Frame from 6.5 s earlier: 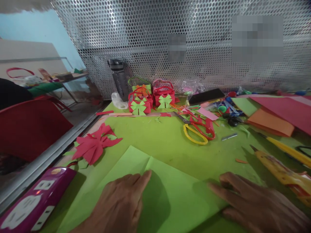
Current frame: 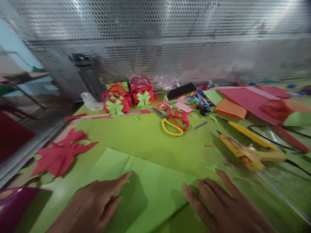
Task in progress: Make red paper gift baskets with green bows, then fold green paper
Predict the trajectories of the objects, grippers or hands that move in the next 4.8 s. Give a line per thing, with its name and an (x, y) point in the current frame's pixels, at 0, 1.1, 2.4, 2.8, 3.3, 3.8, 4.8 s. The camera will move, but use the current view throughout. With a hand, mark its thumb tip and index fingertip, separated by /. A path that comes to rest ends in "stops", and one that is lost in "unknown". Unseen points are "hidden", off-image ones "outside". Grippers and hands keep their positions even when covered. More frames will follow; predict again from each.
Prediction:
large green paper sheet: (136, 193) (118, 205) (106, 207) (94, 214) (112, 218) (108, 208) (129, 192)
right hand: (205, 204)/(185, 189) (174, 231)/(174, 180) (197, 214)/(197, 173) (176, 232)/(172, 185) (183, 228)/(180, 207) (180, 228)/(180, 188) unknown

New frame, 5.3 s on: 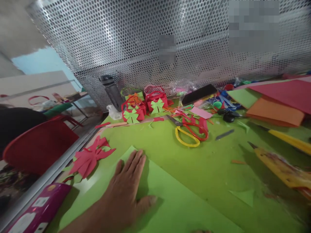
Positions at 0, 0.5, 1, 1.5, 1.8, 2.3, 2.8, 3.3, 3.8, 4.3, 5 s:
large green paper sheet: (146, 201) (129, 198) (116, 203) (117, 206) (126, 206) (126, 208) (128, 190) (109, 209) (121, 167) outside (129, 214)
left hand: (150, 194)/(145, 155) outside/(177, 229) outside outside outside outside outside (90, 217)/(102, 189) unknown

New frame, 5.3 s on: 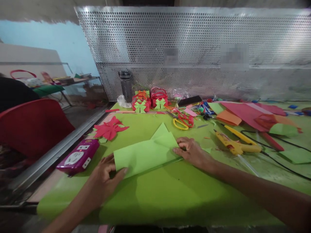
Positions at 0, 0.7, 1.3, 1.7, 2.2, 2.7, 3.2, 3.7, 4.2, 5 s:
large green paper sheet: (148, 154) (151, 154) (152, 153) (152, 154) (152, 154) (152, 155) (155, 154) (156, 154) (156, 154) (159, 153)
left hand: (128, 166)/(128, 176) (130, 169)/(129, 169) (130, 171)/(122, 177) (130, 171)/(120, 177) (130, 171)/(120, 178) (130, 168)/(125, 175) (130, 167)/(126, 176) (130, 167)/(127, 174) (130, 169)/(124, 177) (128, 173)/(153, 165)
right hand: (173, 148)/(184, 155) (179, 154)/(187, 157) (176, 153)/(185, 158) (180, 155)/(189, 158) (180, 156)/(189, 158) (180, 157)/(189, 159) (180, 157)/(190, 159) (179, 156)/(190, 158) (180, 156)/(190, 159) (181, 154)/(164, 149)

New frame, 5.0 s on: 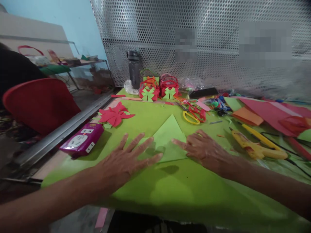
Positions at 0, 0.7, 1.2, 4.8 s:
large green paper sheet: (166, 146) (167, 144) (168, 143) (157, 147)
left hand: (131, 162)/(159, 158) (135, 169)/(163, 163) (140, 170)/(163, 164) (137, 169)/(121, 175)
right hand: (189, 150)/(171, 142) (186, 160)/(167, 160) (185, 161)/(166, 161) (176, 158)/(188, 158)

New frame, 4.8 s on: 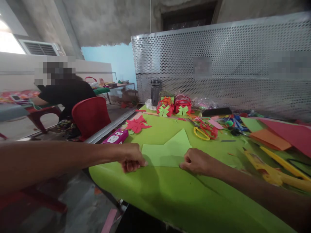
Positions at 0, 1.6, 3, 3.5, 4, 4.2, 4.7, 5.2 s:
large green paper sheet: (168, 153) (169, 142) hidden hidden hidden (172, 145) (176, 153) (178, 152)
yellow and black utility knife: (282, 162) (282, 162) (282, 162) (269, 146) (260, 138) (247, 152) (230, 158) (225, 157)
left hand: (150, 167)/(138, 168) (174, 178)/(188, 159) unknown
right hand: (184, 166)/(194, 167) (193, 154)/(194, 154) (205, 170)/(208, 173) (262, 147)/(266, 145) (257, 140)/(259, 142) (238, 152)/(240, 153) (226, 158)/(221, 155) (223, 157)/(217, 156)

